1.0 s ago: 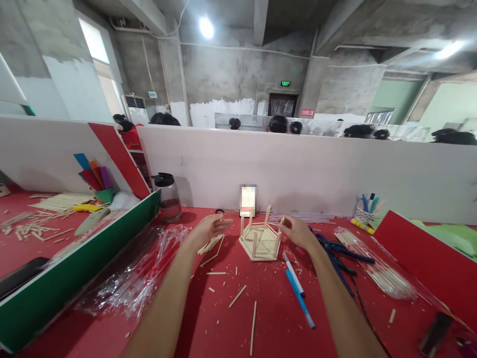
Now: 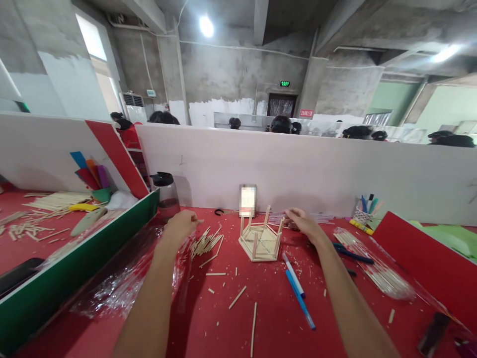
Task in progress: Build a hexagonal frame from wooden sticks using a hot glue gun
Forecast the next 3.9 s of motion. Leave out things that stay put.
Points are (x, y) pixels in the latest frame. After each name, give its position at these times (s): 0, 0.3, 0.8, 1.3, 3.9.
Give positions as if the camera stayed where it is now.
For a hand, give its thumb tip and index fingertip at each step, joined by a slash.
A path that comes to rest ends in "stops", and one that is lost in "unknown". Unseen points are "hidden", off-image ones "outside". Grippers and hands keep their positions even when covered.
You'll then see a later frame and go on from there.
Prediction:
hexagonal wooden stick frame: (260, 241) (260, 241) (258, 243) (256, 252) (257, 248)
left hand: (201, 222)/(197, 227) (224, 218)/(225, 220) (251, 222)/(253, 223) (253, 236)/(257, 234) (193, 227)/(202, 224)
right hand: (283, 210)/(280, 216) (269, 223)/(270, 222) (262, 226)/(261, 225) (258, 232)/(255, 230) (257, 226)/(255, 225)

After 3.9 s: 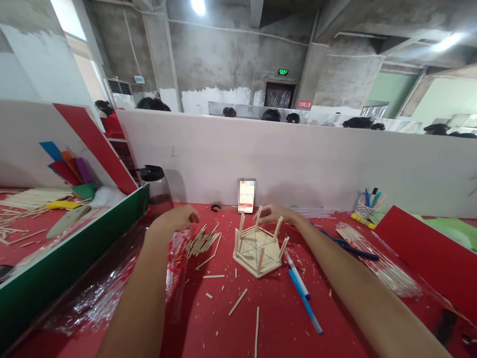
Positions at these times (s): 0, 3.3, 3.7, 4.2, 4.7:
right hand: (258, 224)/(255, 223) (272, 237)/(270, 238) (271, 228)/(271, 229) stops

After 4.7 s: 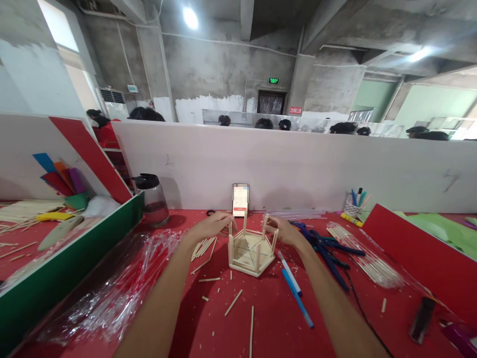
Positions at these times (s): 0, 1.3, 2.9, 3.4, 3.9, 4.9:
clear plastic stick wrapper with red print: hidden hidden (333, 219) (294, 194) (259, 216) (221, 286)
left hand: (238, 218)/(234, 230) (194, 241)/(192, 237) (196, 228)/(195, 227) (239, 205)/(240, 201) (240, 195)/(233, 197) (152, 196)/(159, 203)
right hand: (261, 228)/(264, 228) (273, 229)/(269, 229) (329, 218)/(327, 221) (289, 195)/(289, 203) (270, 226)/(270, 241) (221, 283)/(220, 275)

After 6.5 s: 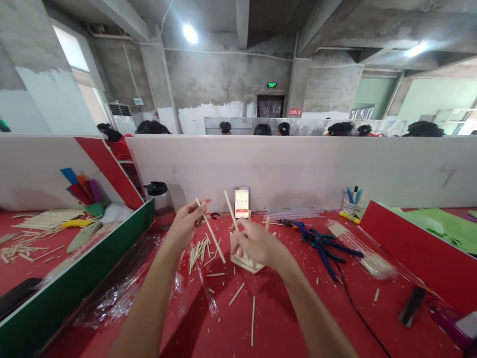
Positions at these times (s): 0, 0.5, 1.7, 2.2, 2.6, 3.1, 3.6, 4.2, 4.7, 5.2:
hexagonal wooden stick frame: (250, 256) (250, 256) (250, 256) (250, 256) (250, 256) (250, 256) (250, 246) stops
long wooden stick: (235, 222) (260, 202) (250, 223) stops
long wooden stick: (211, 231) hidden (202, 282) stops
right hand: (236, 233)/(232, 234) (260, 210)/(258, 216) (263, 229)/(262, 236) (262, 230)/(261, 237) (260, 230)/(257, 235) (272, 236)/(267, 240) (271, 227)/(267, 232) (272, 225)/(267, 229) (272, 224)/(267, 224) (272, 221)/(268, 222)

